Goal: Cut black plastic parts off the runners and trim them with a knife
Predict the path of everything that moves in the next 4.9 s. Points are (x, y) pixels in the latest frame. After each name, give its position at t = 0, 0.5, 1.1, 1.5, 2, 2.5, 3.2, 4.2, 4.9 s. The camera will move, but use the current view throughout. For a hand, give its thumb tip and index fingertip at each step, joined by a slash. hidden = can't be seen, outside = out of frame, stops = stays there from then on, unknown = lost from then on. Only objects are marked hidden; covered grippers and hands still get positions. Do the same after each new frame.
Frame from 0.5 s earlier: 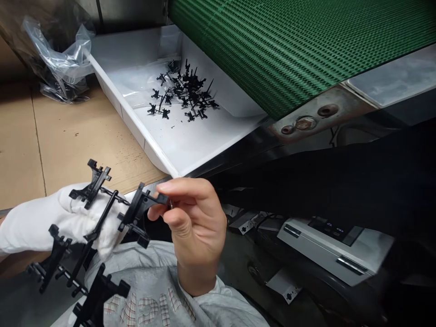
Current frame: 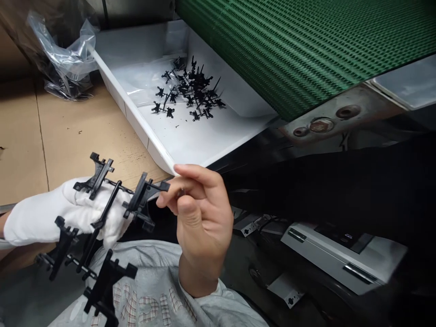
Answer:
black plastic runner: hidden hidden (100, 183) (100, 185) (98, 174) (106, 178) hidden (105, 181) (105, 177)
utility knife: (181, 193) (145, 217) (139, 212) (142, 202) (145, 208) (138, 207) (143, 198) (144, 203) (151, 199)
black plastic bracket: hidden hidden (88, 149) (88, 152) (83, 144) (93, 148) hidden (93, 156) (90, 149)
black plastic bracket: hidden hidden (67, 207) (68, 211) (68, 201) (75, 203) hidden (78, 214) (79, 205)
black plastic bracket: hidden hidden (122, 159) (124, 160) (117, 150) (129, 153) hidden (130, 154) (128, 150)
black plastic bracket: hidden hidden (104, 225) (108, 226) (106, 210) (116, 216) hidden (122, 222) (123, 211)
right hand: (171, 197)/(170, 174) (139, 224)/(137, 192) (132, 218)/(125, 196) (135, 207)/(122, 195) (138, 213)/(125, 194) (133, 209)/(122, 191) (136, 198)/(123, 186) (137, 203)/(134, 187) (152, 194)/(140, 181)

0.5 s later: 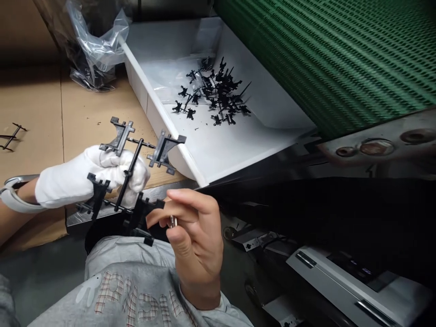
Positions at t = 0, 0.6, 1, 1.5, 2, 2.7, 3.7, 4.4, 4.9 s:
black plastic runner: hidden (128, 178) (128, 180) (127, 168) (130, 173) hidden (129, 176) (131, 172) (138, 160)
utility knife: (173, 221) (166, 215) (169, 204) (171, 211) (166, 209) (171, 200) (173, 206) (181, 203) (170, 192)
black plastic bracket: hidden (95, 199) (96, 203) (96, 193) (99, 195) hidden (101, 206) (104, 197) (133, 190)
black plastic bracket: hidden (164, 157) (166, 158) (159, 146) (165, 151) hidden (164, 152) (165, 147) (140, 132)
black plastic bracket: hidden (138, 225) (142, 227) (143, 209) (145, 215) hidden (148, 222) (152, 211) (155, 173)
right hand: (162, 226)/(169, 193) (154, 218)/(156, 197) (159, 208)/(150, 194) (161, 214)/(151, 193) (157, 209)/(153, 190) (163, 199)/(149, 184) (163, 204)/(163, 187) (184, 198)/(169, 181) (148, 178)/(151, 176)

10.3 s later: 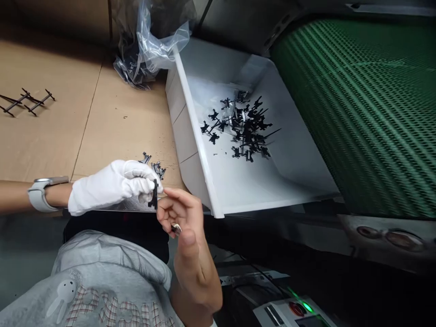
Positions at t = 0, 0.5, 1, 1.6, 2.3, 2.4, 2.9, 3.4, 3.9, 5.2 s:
utility knife: (176, 229) (142, 207) (145, 208) (146, 202) (145, 205) (145, 204) (146, 200) (145, 205) (147, 201) (156, 197)
black plastic bracket: (154, 194) (145, 200) (146, 202) (147, 198) (146, 198) (146, 197) (146, 196) (145, 200) (145, 199) (148, 193)
left hand: (169, 192)/(150, 192) (149, 197)/(132, 208) (146, 193)/(128, 210) (147, 194)/(129, 208) (150, 195)/(131, 208) (150, 195)/(133, 207) (144, 191)/(133, 202) (144, 194)/(136, 202) (142, 192)/(140, 202) (143, 189)/(141, 197)
right hand: (173, 221)/(162, 187) (140, 215)/(139, 182) (144, 219)/(141, 189) (142, 211)/(139, 193) (142, 215)/(140, 191) (141, 213)/(139, 191) (142, 207)/(140, 194) (139, 212)/(140, 194) (142, 208)/(140, 194) (152, 199)/(151, 190)

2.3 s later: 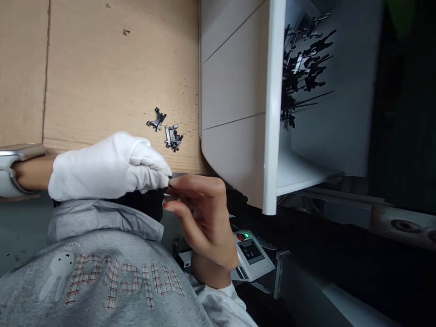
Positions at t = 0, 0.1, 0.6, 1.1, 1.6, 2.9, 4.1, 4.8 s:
utility knife: (168, 195) (167, 193) (166, 185) (167, 194) (168, 187) (182, 183) (190, 196) (200, 190)
black plastic bracket: (168, 184) (167, 183) (163, 179) (162, 184) (162, 182) (167, 174) (168, 177) (173, 180)
left hand: (169, 177)/(142, 193) (169, 177)/(145, 191) (159, 169)/(143, 184) (160, 173)/(147, 184) (157, 171)/(152, 183) (159, 167)/(155, 177) (158, 167)/(148, 170) (168, 170)/(148, 178)
right hand: (158, 203)/(167, 180) (157, 200)/(165, 180) (156, 191)/(162, 181) (154, 199)/(163, 182) (156, 191)/(163, 181) (174, 184)/(176, 172) (173, 184)/(168, 176) (169, 169)/(178, 183)

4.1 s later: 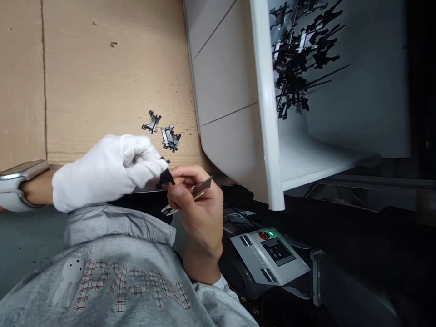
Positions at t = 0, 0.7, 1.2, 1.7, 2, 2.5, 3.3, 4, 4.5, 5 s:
utility knife: (187, 196) (197, 189) (164, 134) (172, 129) (182, 154) (192, 180) (173, 178) stops
black plastic bracket: (165, 178) (169, 181) (121, 62) stops
black plastic bracket: (151, 122) (151, 122) (151, 122) (157, 129) (158, 144) (163, 170) stops
left hand: (154, 170)/(145, 173) (164, 171)/(146, 181) (108, 65)/(82, 73) (164, 117)/(137, 133) (186, 149)/(141, 158) (181, 159)/(136, 191) (170, 157)/(138, 189) (169, 160)/(136, 189) (170, 163)/(137, 183) (169, 156)/(137, 181)
right hand: (166, 185)/(166, 177) (162, 171)/(176, 183) (152, 140)/(153, 122) (151, 130)/(148, 121) (152, 151)/(147, 138) (179, 181)/(182, 125) (158, 180)/(160, 144) (155, 179)/(148, 151) (154, 180)/(151, 149) (156, 181)/(153, 147)

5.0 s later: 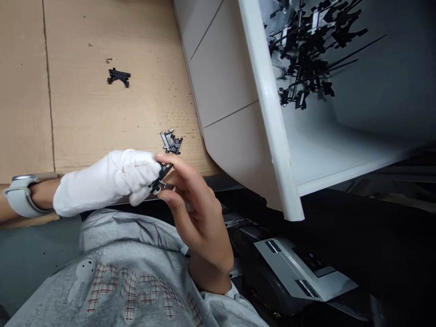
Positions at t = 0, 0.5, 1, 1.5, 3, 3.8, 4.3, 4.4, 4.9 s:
utility knife: (168, 187) (168, 187) (168, 186) (167, 184) (177, 207) (177, 187) (168, 185) stops
black plastic bracket: (160, 179) (160, 178) (161, 177) (161, 176) (161, 188) (160, 169) (161, 173) (161, 173) (159, 175)
left hand: (167, 164)/(139, 191) (169, 162)/(143, 186) (168, 162)/(141, 188) (167, 161)/(144, 185) (169, 183)/(157, 182) (164, 171)/(140, 194) (160, 183)/(143, 195) (162, 186)/(145, 197) (163, 182)/(143, 196)
right hand: (155, 191)/(148, 159) (154, 193)/(152, 154) (156, 188)/(148, 155) (154, 191)/(150, 152) (157, 166)/(156, 162) (180, 185)/(165, 140) (161, 191)/(160, 155) (159, 191)/(161, 157) (161, 192)/(160, 167)

